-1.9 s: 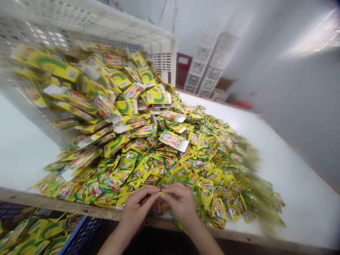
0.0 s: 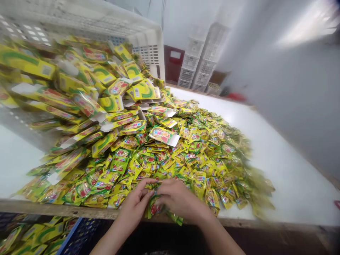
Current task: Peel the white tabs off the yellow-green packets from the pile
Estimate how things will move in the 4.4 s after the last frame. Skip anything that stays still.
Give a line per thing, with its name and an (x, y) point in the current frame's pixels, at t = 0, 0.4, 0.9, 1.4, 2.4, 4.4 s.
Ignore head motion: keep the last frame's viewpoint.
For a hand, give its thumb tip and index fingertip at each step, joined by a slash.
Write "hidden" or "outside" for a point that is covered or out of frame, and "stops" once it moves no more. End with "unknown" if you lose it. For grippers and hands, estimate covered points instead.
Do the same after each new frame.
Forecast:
yellow-green carton: (164, 136) (164, 136) (167, 136) (161, 188) (154, 198) hidden
bunch of yellow-green sachets: (155, 201) (168, 183) (188, 183) (170, 182) hidden hidden
left hand: (155, 189)/(157, 180) (163, 195)/(163, 171) (161, 140)/(172, 131) (165, 191)/(160, 178) (151, 197)/(155, 189) (54, 205)/(58, 202)
right hand: (157, 202)/(158, 205) (167, 194)/(161, 190) (191, 181)/(189, 178) (170, 183)/(169, 185) (158, 190)/(153, 187) (139, 179)/(125, 173)

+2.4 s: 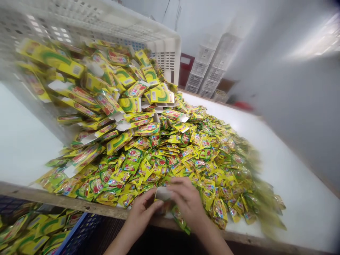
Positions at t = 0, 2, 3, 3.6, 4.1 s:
yellow-green carton: (83, 159) (83, 159) (83, 159) (109, 212) (162, 190)
bunch of yellow-green sachets: hidden hidden (144, 186) (152, 196) (181, 190)
left hand: (162, 200)/(165, 191) (73, 198)/(75, 195) (136, 184)/(137, 179) (81, 214)/(103, 206) (164, 193)/(163, 183)
right hand: (170, 193)/(166, 190) (150, 179)/(137, 172) (143, 189)/(152, 189) (153, 198)/(148, 190) (179, 187)/(179, 184)

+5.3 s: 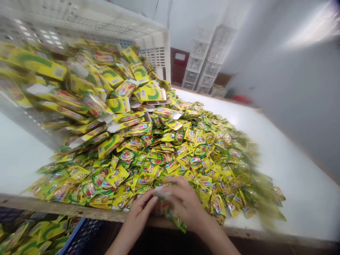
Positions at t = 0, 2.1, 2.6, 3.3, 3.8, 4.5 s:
yellow-green carton: (139, 129) (139, 129) (139, 129) (141, 174) (167, 201) (161, 201)
bunch of yellow-green sachets: hidden (199, 206) (180, 195) (178, 191) (180, 187) hidden
left hand: (158, 198)/(162, 190) (140, 205)/(140, 200) (137, 174)/(141, 171) (134, 178)/(139, 168) (163, 203)/(162, 188) (164, 205)/(167, 193)
right hand: (169, 195)/(163, 193) (202, 207)/(204, 206) (179, 205)/(180, 200) (183, 195)/(179, 189) (182, 190)/(181, 181) (163, 205)/(165, 204)

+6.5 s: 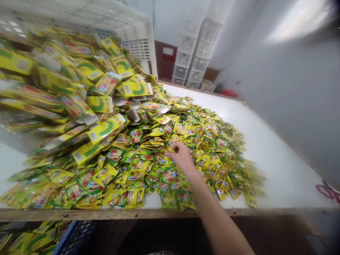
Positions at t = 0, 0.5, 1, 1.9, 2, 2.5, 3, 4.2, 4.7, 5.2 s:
yellow-green carton: (107, 128) (107, 128) (99, 133) (150, 190) (152, 188) (156, 187) (151, 189) (158, 196) (156, 195) (156, 189)
bunch of yellow-green sachets: (169, 151) (169, 197) (167, 192) (170, 188) (172, 186) (166, 179) hidden hidden hidden hidden
right hand: (168, 153)/(172, 151) (169, 200)/(168, 199) (172, 202)/(169, 196) (163, 192)/(162, 189) (165, 191)/(163, 187) (164, 181)/(159, 181) (157, 182)/(156, 186) (160, 190)/(161, 188) (162, 189)/(158, 183) (157, 179)/(158, 181)

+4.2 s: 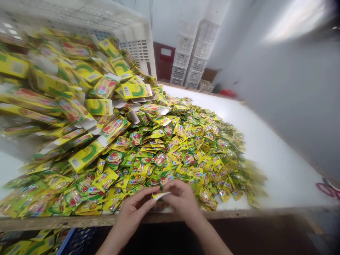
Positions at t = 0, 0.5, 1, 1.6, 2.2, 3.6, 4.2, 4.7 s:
yellow-green carton: (160, 200) (158, 199) (158, 194) (155, 196) (153, 199) hidden hidden hidden
yellow-green carton: (87, 155) (87, 155) (87, 155) (87, 155) (87, 155) (87, 155) (89, 180) (157, 186)
left hand: (154, 198)/(159, 188) (153, 192)/(158, 185) (151, 194)/(151, 189) (151, 188)/(151, 183) (152, 201)/(155, 189) unknown
right hand: (161, 194)/(163, 191) (164, 192)/(159, 186) (158, 182)/(159, 184) (158, 188)/(155, 185) (162, 200)/(156, 192) (143, 171)/(139, 176) (167, 175)/(169, 171) (170, 174)/(172, 169)

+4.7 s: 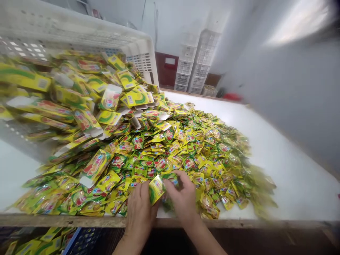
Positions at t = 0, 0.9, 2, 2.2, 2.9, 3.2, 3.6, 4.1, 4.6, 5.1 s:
yellow-green carton: (156, 190) (162, 200) (162, 201) (163, 203) (162, 206) (160, 202) (161, 204) hidden hidden hidden
yellow-green carton: (96, 166) (96, 166) (96, 166) (96, 166) (96, 166) (96, 166) (96, 166) (96, 166) (96, 166) (85, 173)
bunch of yellow-green sachets: (170, 180) (166, 198) hidden hidden hidden hidden hidden hidden hidden hidden
bunch of yellow-green sachets: hidden hidden hidden hidden hidden hidden hidden (159, 186) (158, 191) (139, 185)
left hand: (157, 194)/(152, 183) (166, 205)/(167, 191) (164, 202)/(167, 191) (158, 198)/(164, 193) (160, 202)/(161, 195) (157, 193)/(159, 187) (158, 199)/(162, 194) unknown
right hand: (167, 178)/(169, 173) (165, 202)/(161, 202) (160, 213)/(163, 204) (170, 198)/(169, 194) (166, 201)/(161, 198) (164, 192)/(162, 190) (165, 199)/(164, 194) (159, 186)/(159, 182) (160, 182)/(155, 180) (137, 188)/(139, 177)

